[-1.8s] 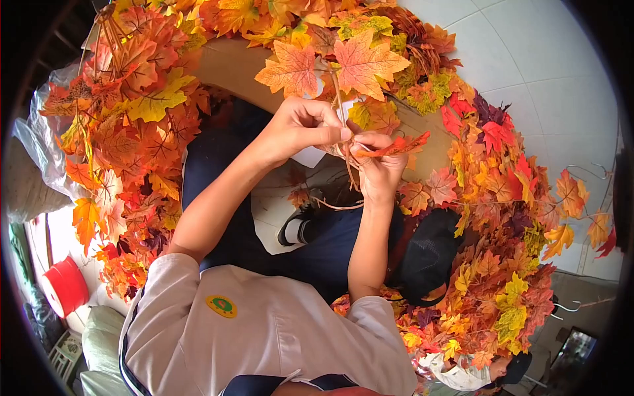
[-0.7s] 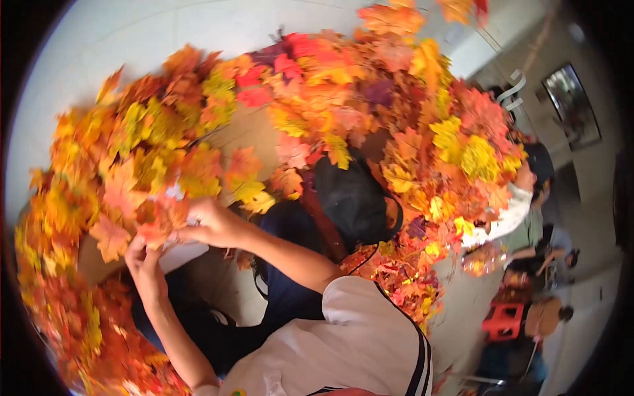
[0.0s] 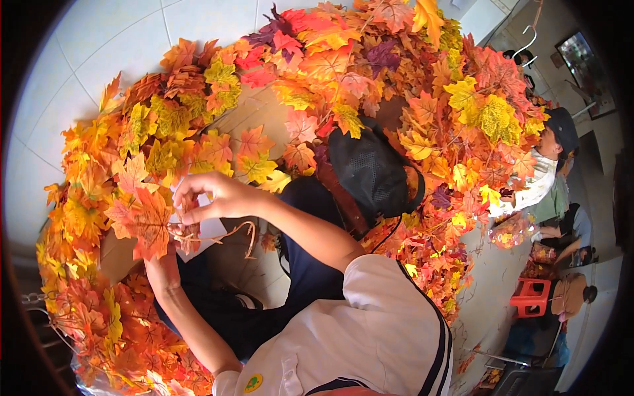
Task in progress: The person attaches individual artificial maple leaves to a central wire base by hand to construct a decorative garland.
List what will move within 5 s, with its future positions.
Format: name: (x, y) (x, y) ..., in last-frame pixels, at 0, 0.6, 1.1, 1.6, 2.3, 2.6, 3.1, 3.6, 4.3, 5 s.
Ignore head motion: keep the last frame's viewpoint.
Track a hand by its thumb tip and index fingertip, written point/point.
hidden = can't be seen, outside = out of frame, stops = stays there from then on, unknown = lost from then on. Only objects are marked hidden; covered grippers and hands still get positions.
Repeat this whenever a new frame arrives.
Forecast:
brown wire garland stem with maple leaves: (147, 216) (140, 233) (144, 235) (142, 260) (114, 263) (112, 260) (106, 260) (107, 265) (162, 236) (133, 260)
white paper sheet: (203, 233) (203, 233) (203, 233) (203, 233) (203, 233) (203, 233) (183, 205) (182, 216) (164, 231) (164, 231)
left hand: (147, 233)/(152, 219) (134, 241)/(144, 230) (155, 247)/(153, 233) (177, 239)/(174, 236) (124, 247)/(126, 241) (124, 243)/(124, 231) (118, 244)/(117, 233) (120, 249)/(122, 235) (197, 262)/(210, 245) (132, 261)/(158, 268)
right hand: (184, 223)/(179, 207) (184, 229)/(177, 222) (185, 235)/(179, 229) (186, 233)/(175, 230) (191, 257)/(170, 249) (183, 239)/(175, 227) (141, 229)/(137, 216) (185, 219)/(173, 201) (206, 153)/(205, 150) (128, 126)/(123, 113)

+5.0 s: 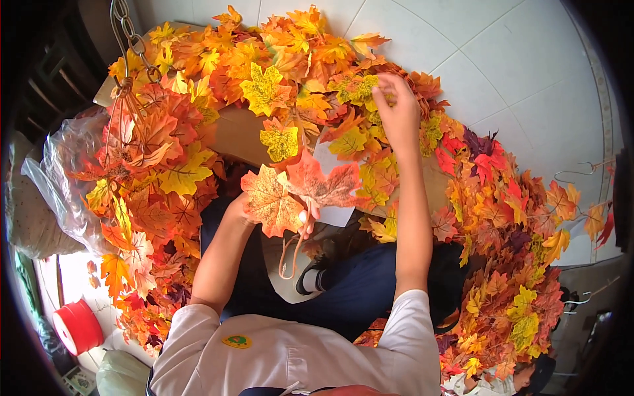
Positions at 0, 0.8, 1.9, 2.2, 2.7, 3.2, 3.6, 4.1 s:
brown wire garland stem with maple leaves: (292, 173) (305, 153) (327, 182) (322, 177) (322, 176) (321, 183) (324, 184) (312, 163)
yellow-orange maple leaf pair: (369, 43) (351, 50) (402, 218) (405, 212) (386, 205) (373, 180) (361, 177) (322, 163)
left hand: (288, 172)/(307, 207) (316, 177)/(327, 183) (329, 197)/(344, 188) (331, 198)/(345, 188) (337, 195)/(343, 192) (338, 189)/(343, 192) (340, 203)/(345, 181) (294, 171)/(310, 155)
right hand: (377, 88)/(382, 76) (356, 42)/(356, 36) (365, 199)/(367, 189) (368, 200)/(367, 190) (363, 197)/(364, 190) (354, 201)/(353, 194) (362, 192)/(373, 180) (355, 197)/(360, 197)

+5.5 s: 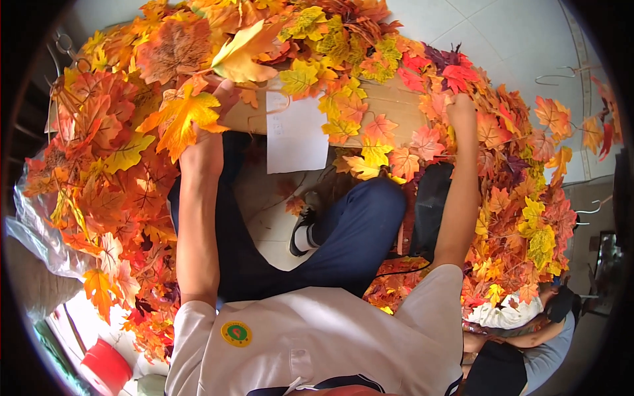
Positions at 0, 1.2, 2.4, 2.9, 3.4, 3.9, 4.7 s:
brown wire garland stem with maple leaves: (193, 79) (254, 97) (244, 104) (237, 109) (261, 105) (266, 113) (274, 116)
yellow-orange maple leaf pair: (210, 89) (252, 111) (245, 141) (227, 132) (256, 120) (280, 133) (279, 137)
pink-orange maple leaf pair: (441, 104) (317, 116) (408, 114) (365, 114) (361, 141) (322, 150) (360, 158)
left hand: (216, 91)/(220, 79) (264, 112)/(274, 100) (239, 137)/(240, 125) (242, 130)/(243, 104) (264, 119)/(266, 106) (289, 142)/(287, 125) (306, 136)/(302, 130)
right hand: (444, 102)/(449, 103) (323, 138)/(344, 126) (344, 130)/(337, 118) (327, 127)/(326, 121) (355, 150)/(358, 138) (323, 156)/(324, 149) (335, 145)/(337, 134)

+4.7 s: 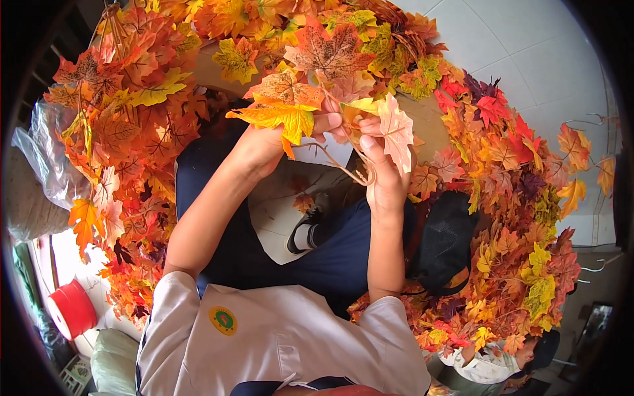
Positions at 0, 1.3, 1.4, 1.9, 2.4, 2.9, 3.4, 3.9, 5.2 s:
brown wire garland stem with maple leaves: (312, 94) (328, 107) (327, 108) (326, 109) (325, 114) (327, 118) (326, 130) (312, 110) (283, 104)
yellow-orange maple leaf pair: (312, 114) (341, 121) (344, 127) (348, 130) (350, 143) (353, 151) (356, 160) (339, 121) (271, 99)
pink-orange maple leaf pair: (391, 134) (394, 155) (395, 156) (395, 158) (395, 157) (393, 164) (384, 173) (370, 136) (325, 137)
left hand: (339, 119)/(336, 114) (330, 125)/(337, 120) (335, 124)/(341, 120) (354, 138)/(357, 123) (359, 144)/(348, 131) (362, 149)/(342, 138) (363, 160)/(356, 149) (318, 117)/(321, 115) (285, 108)/(309, 106)
right hand: (364, 138)/(369, 128) (364, 145)/(368, 136) (367, 147)/(372, 136) (365, 148)/(374, 136) (370, 150)/(375, 137) (367, 153)/(371, 132) (368, 160)/(369, 137) (375, 153)/(376, 140) (337, 164)/(333, 156)

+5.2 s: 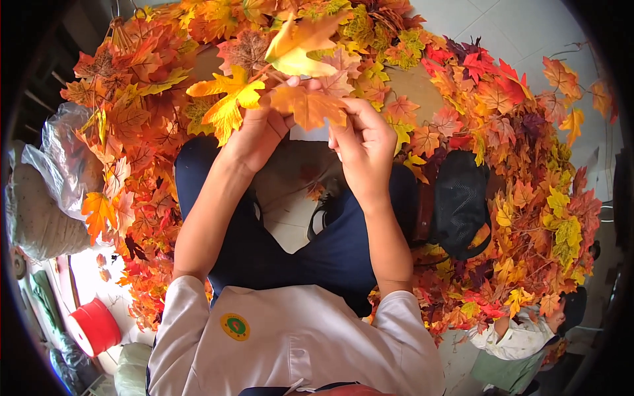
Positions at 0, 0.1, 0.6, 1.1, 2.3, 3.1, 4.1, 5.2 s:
brown wire garland stem with maple leaves: (272, 74) (272, 72) (225, 51) (218, 50) (241, 59) (258, 61) (267, 63) (232, 58)
yellow-orange maple leaf pair: (263, 74) (261, 68) (213, 48) (204, 50) (233, 58) (248, 57) (274, 29) hidden
pink-orange maple leaf pair: (315, 97) (302, 81) (232, 55) (229, 50) (284, 46) (299, 68) (282, 48) hidden
small pink maple leaves: (339, 67) (339, 67) (311, 86) (381, 81) (399, 70) stops
left hand: (276, 79)/(297, 77) (279, 80)/(298, 82) (224, 60)/(239, 61) (221, 56)/(236, 56) (269, 56)/(278, 69) (269, 63)/(281, 78) (264, 82)/(266, 81) (200, 63)/(213, 57)
right hand: (328, 114)/(324, 110) (322, 101)/(320, 95) (317, 87)/(325, 56) (388, 77)/(390, 64) (308, 94)/(306, 93) (303, 106)/(300, 115) (284, 87)/(285, 115) (299, 35)/(313, 42)

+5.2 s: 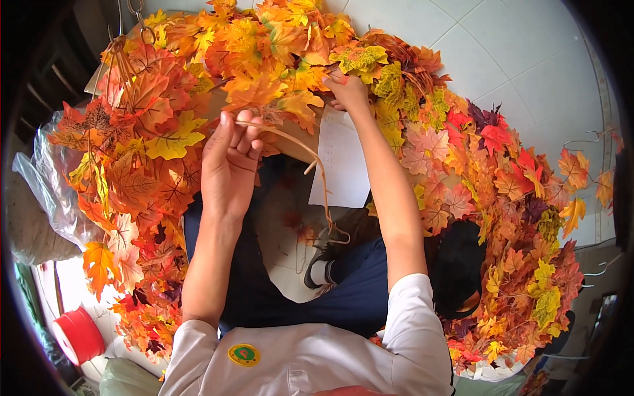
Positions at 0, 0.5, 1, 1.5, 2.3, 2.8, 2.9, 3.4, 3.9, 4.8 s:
brown wire garland stem with maple leaves: (263, 119) (263, 118) (262, 118) (268, 118) (270, 122) (286, 118) (290, 120) (319, 149) (329, 160) (326, 165)
yellow-green speckled maple leaves: (361, 60) (361, 60) outside (361, 31) stops
red-orange speckled maple leaf pair: hidden hidden (360, 19) (332, 65) (329, 66) (332, 65) (342, 69) (374, 140) (356, 144) (349, 143)
left hand: (224, 119)/(239, 112) (226, 115)/(246, 113) (223, 114)/(242, 112) (232, 111)/(254, 113) (245, 114)/(252, 113) (280, 119)/(282, 122) (283, 119)/(285, 122) (318, 146)/(318, 146) (330, 159)/(331, 161) (327, 163)/(324, 162)
right hand: (325, 79)/(337, 87) (332, 72)/(333, 75) (371, 12)/(377, 16) (356, 52)/(368, 52) (344, 58)/(348, 61) (344, 59)/(348, 59) (357, 61)/(360, 59) (358, 158)/(354, 135) (353, 162)/(344, 153) (348, 160)/(342, 149)

